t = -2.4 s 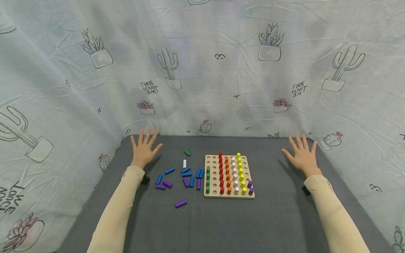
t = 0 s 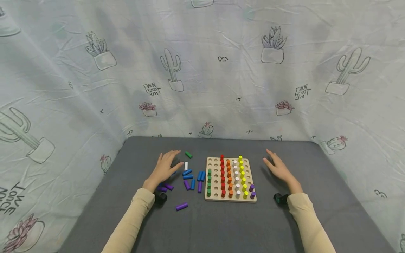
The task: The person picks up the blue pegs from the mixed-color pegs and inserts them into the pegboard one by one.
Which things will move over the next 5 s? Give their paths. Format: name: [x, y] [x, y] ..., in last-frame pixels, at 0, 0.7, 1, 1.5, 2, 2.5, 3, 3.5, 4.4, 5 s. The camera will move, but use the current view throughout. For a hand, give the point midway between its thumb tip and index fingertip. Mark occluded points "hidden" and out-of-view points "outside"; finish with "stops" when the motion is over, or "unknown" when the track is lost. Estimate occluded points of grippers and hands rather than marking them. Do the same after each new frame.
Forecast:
blue wooden peg: [203, 176] [203, 176] [203, 176] [203, 176] [203, 176] [203, 176] [204, 175] [204, 173] [204, 171] [203, 167]
left hand: [179, 158] [192, 166] [196, 168] [200, 173] [202, 176] [203, 177] [203, 177] [203, 175] [203, 173] [201, 169]
right hand: [264, 155] [256, 162] [253, 162] [249, 163] [249, 168] stops

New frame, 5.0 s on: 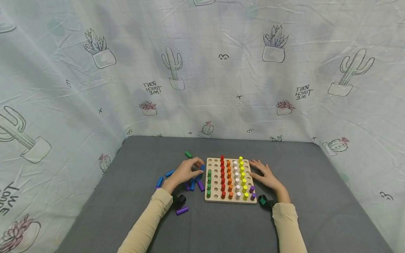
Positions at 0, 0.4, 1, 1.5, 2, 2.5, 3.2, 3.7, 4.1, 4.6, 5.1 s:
blue wooden peg: [203, 168] [203, 166] [205, 163] [206, 162] [208, 160] [210, 159] [213, 159] [215, 158] stops
left hand: [201, 170] [201, 167] [204, 165] [206, 163] [207, 162] [209, 160] [212, 160] [213, 159] stops

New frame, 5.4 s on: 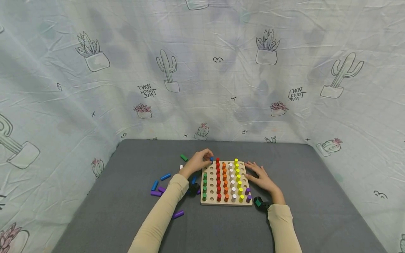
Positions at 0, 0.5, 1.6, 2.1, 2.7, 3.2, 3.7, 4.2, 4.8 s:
left hand: [211, 161] [209, 161] [206, 163] [202, 165] [200, 169] [198, 173] [196, 175] [197, 178] [197, 179]

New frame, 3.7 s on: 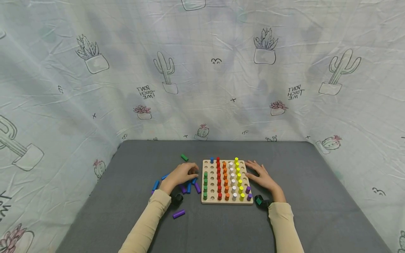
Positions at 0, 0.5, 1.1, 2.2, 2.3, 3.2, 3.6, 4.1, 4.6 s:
blue wooden peg: [194, 181] [196, 179] [197, 176] [198, 171] [198, 170] [200, 168] [201, 166] [203, 165] [205, 164]
left hand: [196, 175] [197, 177] [197, 179] [198, 172] [198, 171] [200, 166] [202, 166] [203, 165] [204, 163]

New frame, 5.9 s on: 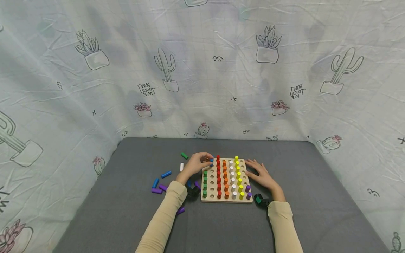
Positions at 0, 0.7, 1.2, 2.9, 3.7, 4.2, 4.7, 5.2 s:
left hand: [211, 162] [212, 162] [212, 162] [204, 167] [199, 171] [196, 174] [193, 177] [191, 180]

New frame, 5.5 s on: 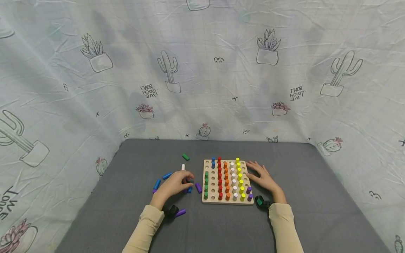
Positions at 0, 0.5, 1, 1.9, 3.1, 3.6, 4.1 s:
blue wooden peg: [190, 189] [190, 188] [192, 185] [194, 185] [198, 177] [201, 172] [203, 169]
left hand: [191, 184] [192, 186] [193, 187] [193, 186] [198, 178] [200, 175] [202, 171]

